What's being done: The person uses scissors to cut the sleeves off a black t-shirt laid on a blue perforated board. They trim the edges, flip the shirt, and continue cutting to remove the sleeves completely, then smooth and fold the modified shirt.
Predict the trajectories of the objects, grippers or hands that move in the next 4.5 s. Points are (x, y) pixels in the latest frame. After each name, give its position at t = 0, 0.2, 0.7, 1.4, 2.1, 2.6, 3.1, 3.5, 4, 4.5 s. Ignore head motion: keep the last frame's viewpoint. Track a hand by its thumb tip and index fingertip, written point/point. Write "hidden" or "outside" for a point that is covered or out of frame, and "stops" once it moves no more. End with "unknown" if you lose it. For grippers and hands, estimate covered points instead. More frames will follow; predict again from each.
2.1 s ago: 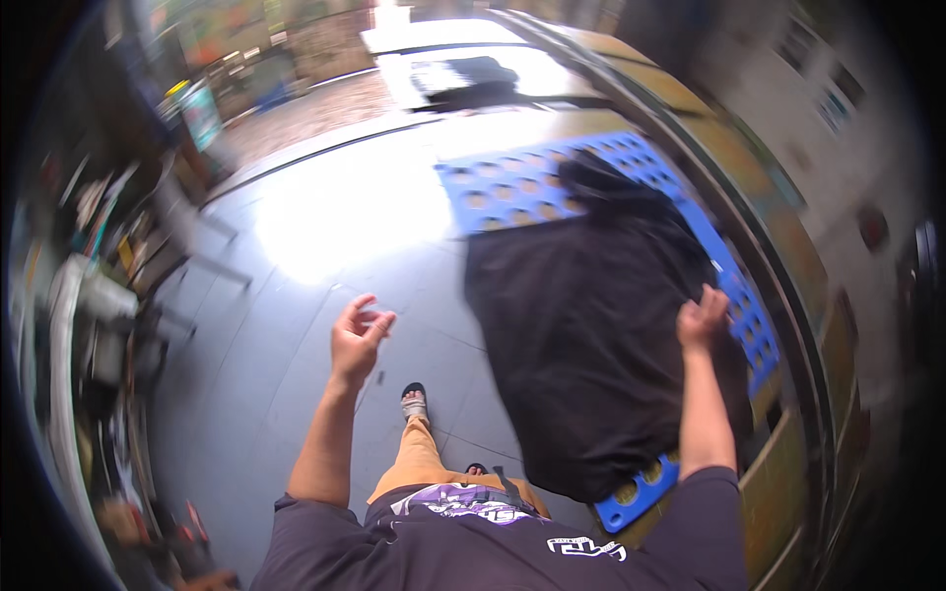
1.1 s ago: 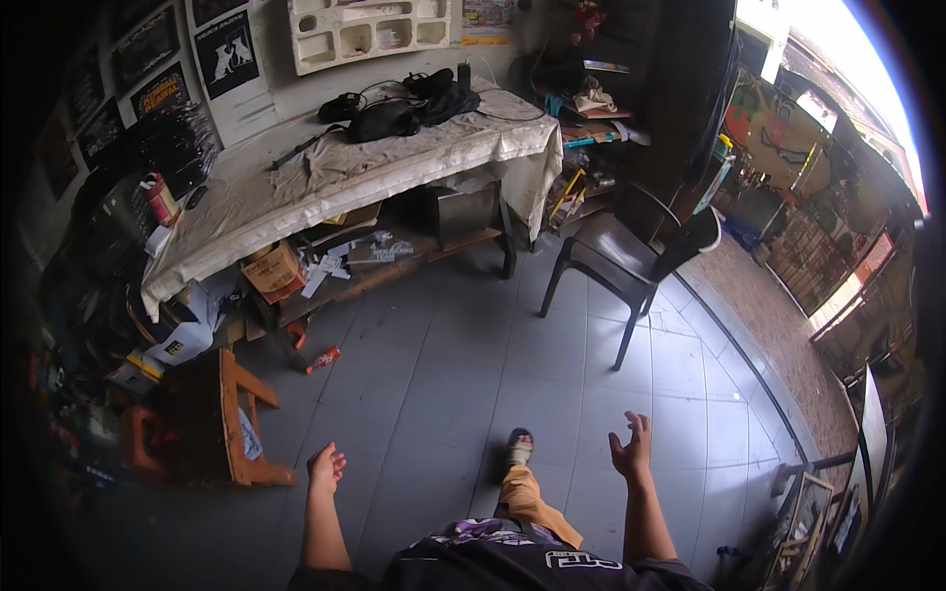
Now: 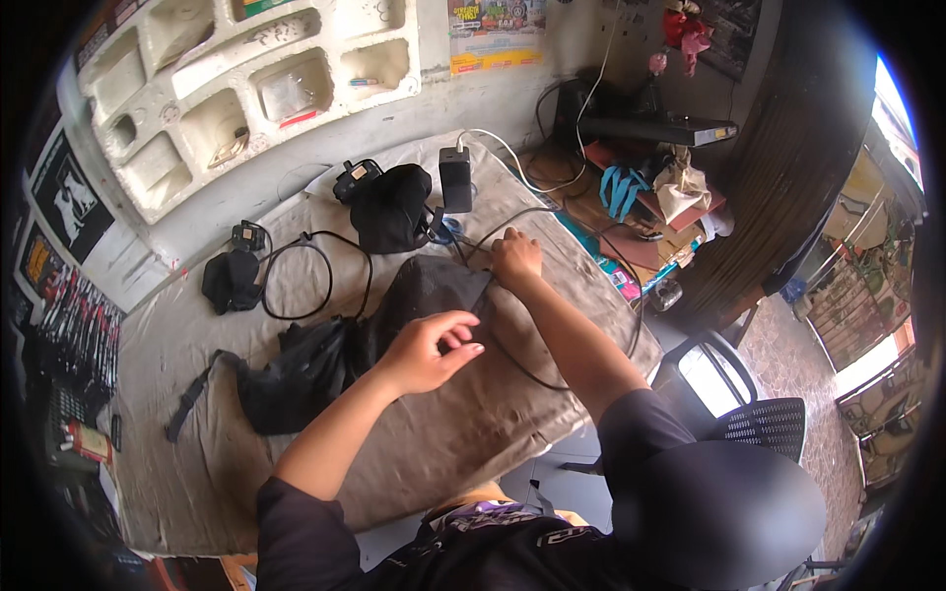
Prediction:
blue-handled scissors: (461, 239) (498, 256) (645, 400) hidden hidden hidden hidden hidden hidden hidden
left hand: (477, 351)/(474, 323) (497, 327)/(495, 302) (624, 402)/(667, 364) unknown
right hand: (490, 257)/(497, 252) (527, 279)/(536, 277) (673, 432)/(671, 432) unknown

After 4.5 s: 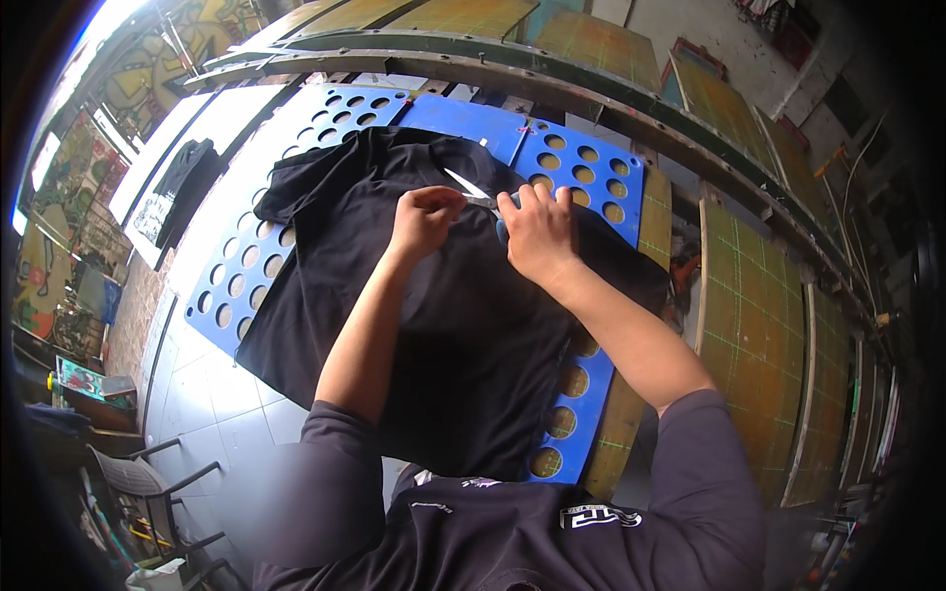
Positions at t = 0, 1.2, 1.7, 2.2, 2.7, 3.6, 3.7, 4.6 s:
blue-handled scissors: (491, 204) (478, 190) (535, 190) (657, 303) (713, 366) (705, 375) (703, 376) (580, 438)
left hand: (456, 206)/(462, 200) (456, 194)/(461, 190) (359, 173)/(359, 169) (337, 493)/(309, 495) (379, 478)/(333, 482) (515, 425)/(517, 413) (518, 433)/(516, 421) (512, 445)/(504, 437)
right hand: (515, 224)/(505, 198) (504, 220)/(493, 189) (542, 231)/(547, 196) (668, 337)/(661, 300) (713, 391)/(722, 363) (699, 400)/(713, 378) (698, 404)/(710, 381) (604, 452)/(600, 428)

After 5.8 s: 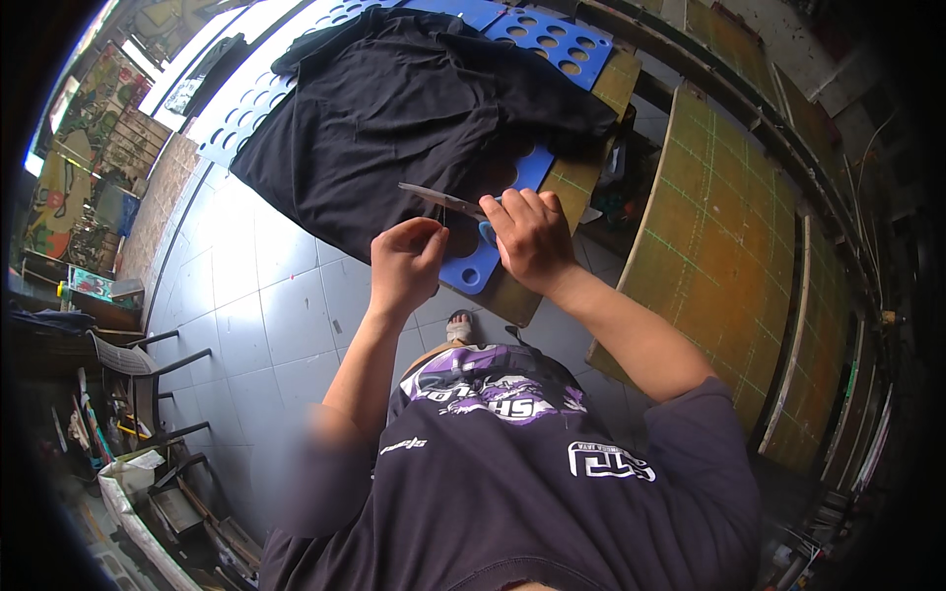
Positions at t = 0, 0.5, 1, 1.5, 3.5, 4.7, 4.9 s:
blue-handled scissors: (467, 208) (469, 216) (457, 207) (450, 203) (626, 206) (530, 161) (517, 159)
left hand: (444, 231)/(441, 231) (427, 223)/(429, 220) (438, 235)/(438, 232) (449, 244)/(451, 241) (469, 144)/(470, 140) (459, 160)/(461, 157) (457, 150)/(454, 149)
right hand: (496, 224)/(489, 202) (499, 247)/(487, 200) (490, 234)/(477, 193) (482, 231)/(469, 190) (641, 253)/(646, 218) (561, 192)/(553, 145) (548, 189)/(537, 138)

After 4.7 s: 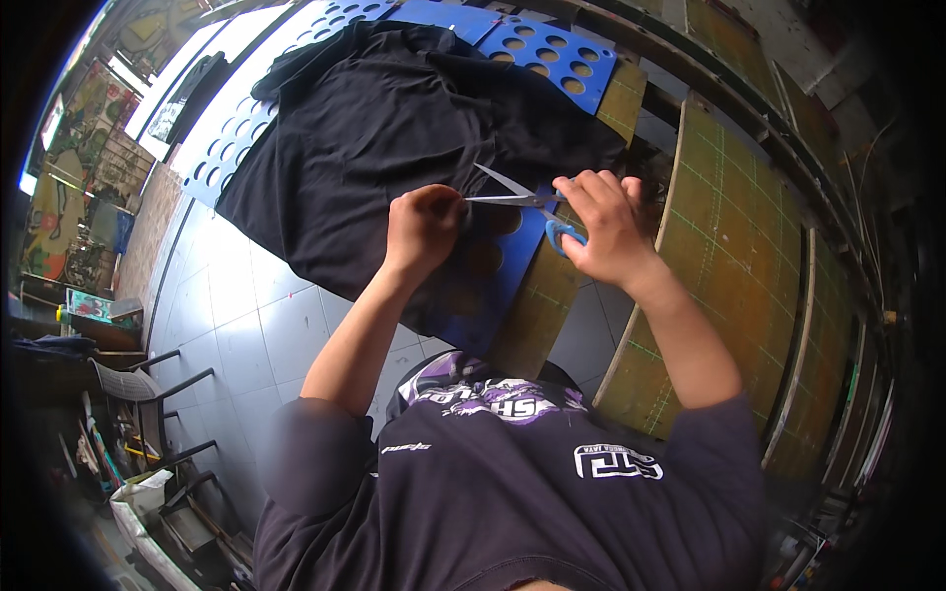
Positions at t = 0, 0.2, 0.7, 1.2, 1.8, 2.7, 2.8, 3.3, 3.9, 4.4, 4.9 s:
blue-handled scissors: (534, 201) (520, 200) (488, 189) (483, 188) (478, 186) (485, 180) (480, 178) (619, 178) (720, 288) (724, 294) (728, 315)
left hand: (457, 202)/(458, 197) (454, 192)/(451, 189) (462, 195)/(459, 189) (470, 198)/(470, 197) (474, 204)/(476, 197) (437, 190)/(441, 182) (441, 192)/(444, 182) (295, 292)/(273, 283) (358, 345)/(325, 352) (394, 340)/(356, 319) (250, 273)/(238, 269)
right hand: (567, 234)/(559, 184) (553, 231)/(542, 178) (521, 203)/(510, 173) (520, 193)/(509, 178) (517, 205)/(505, 172) (518, 188)/(511, 174) (514, 188)/(507, 176) (631, 219)/(641, 175) (716, 314)/(729, 289) (721, 321)/(732, 298) (727, 332)/(726, 330)

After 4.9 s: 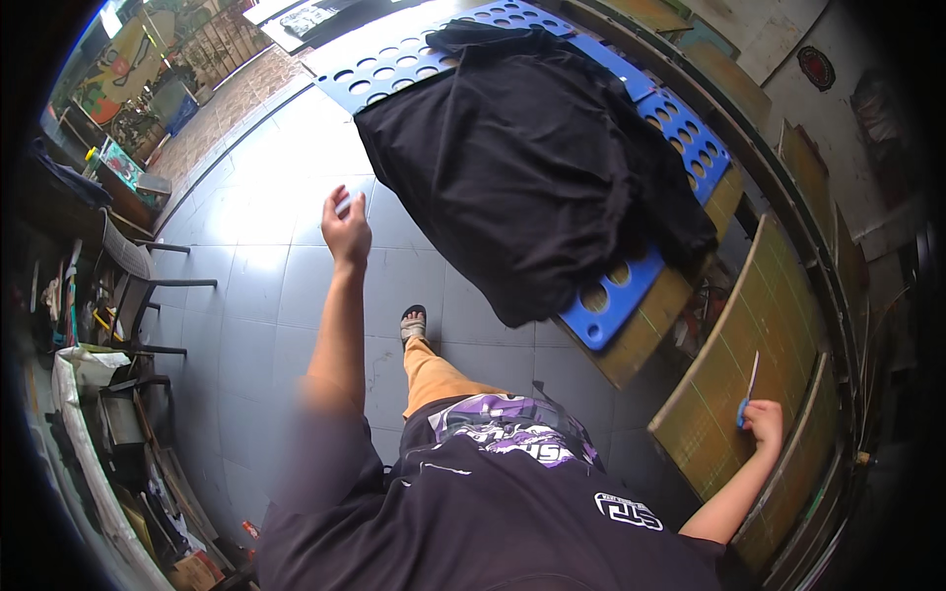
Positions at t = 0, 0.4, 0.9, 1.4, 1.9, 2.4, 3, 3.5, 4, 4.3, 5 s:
blue-handled scissors: (748, 396) (710, 271) (405, 108) (379, 111) (377, 114) (393, 111) (383, 113) (381, 115) (393, 115) (388, 110) (405, 83)
black t-shirt: (525, 165) (522, 154) (525, 133) (516, 126) (516, 125) (514, 126) (513, 124) (512, 123) (508, 119) (507, 117) (487, 117)
left hand: (360, 194)/(343, 185) (365, 133)/(363, 126) (358, 110)/(360, 105) (355, 110)/(359, 96) (359, 113)/(360, 97) (349, 116)/(351, 101) (353, 116)/(354, 102) (358, 117)/(358, 104) (347, 118)/(348, 104) (349, 118)/(349, 103) (316, 196)/(292, 182)
right hand: (743, 409)/(742, 408) (717, 297)/(717, 261) (435, 131)/(430, 105) (404, 123)/(400, 111) (407, 125)/(395, 113) (423, 123)/(417, 111) (414, 122)/(399, 109) (406, 122)/(408, 122) (429, 125)/(415, 111) (411, 113)/(414, 114) (428, 100)/(424, 82)

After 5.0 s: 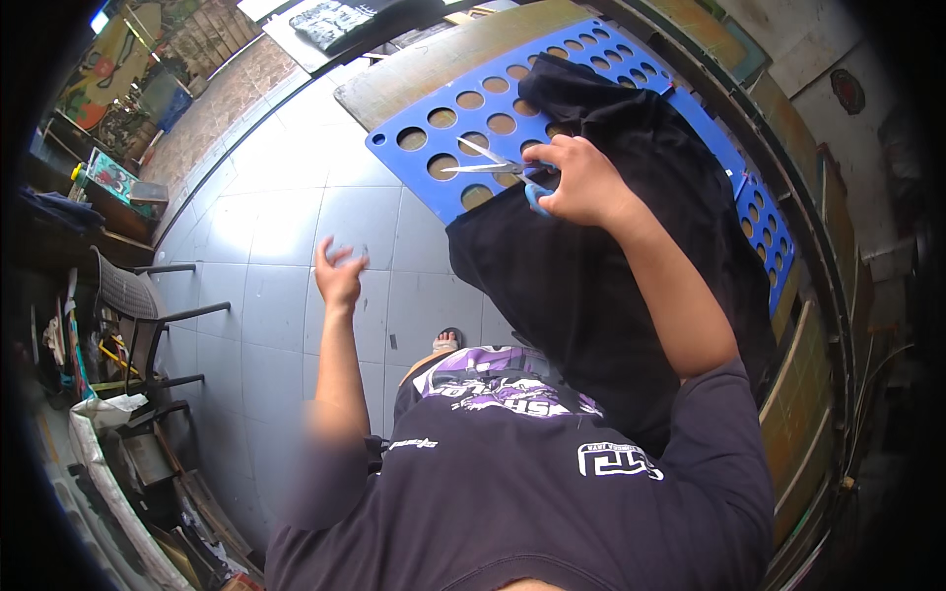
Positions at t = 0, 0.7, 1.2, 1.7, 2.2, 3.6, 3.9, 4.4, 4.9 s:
blue-handled scissors: (511, 168) (434, 101) (430, 99) (430, 99) (430, 99) (430, 99) (430, 99) (430, 99) hidden
black t-shirt: (613, 259) (613, 259) (613, 259) (629, 258) (672, 269) (635, 291) stops
left hand: (368, 268)/(331, 246) (360, 236)/(326, 218) (474, 155)/(461, 117) (597, 110)/(591, 81) (633, 28)/(632, 23) (553, 301)/(550, 252) (527, 276)/(504, 233) (593, 278)/(568, 224) (434, 281)/(400, 270)
right hand: (540, 196)/(530, 161) (460, 123)/(444, 92) (564, 125)/(585, 72) (735, 296)/(742, 297) (777, 287)/(778, 288) (697, 315)/(711, 279) (689, 314)/(707, 277) (689, 323)/(708, 281) (694, 321)/(711, 283)

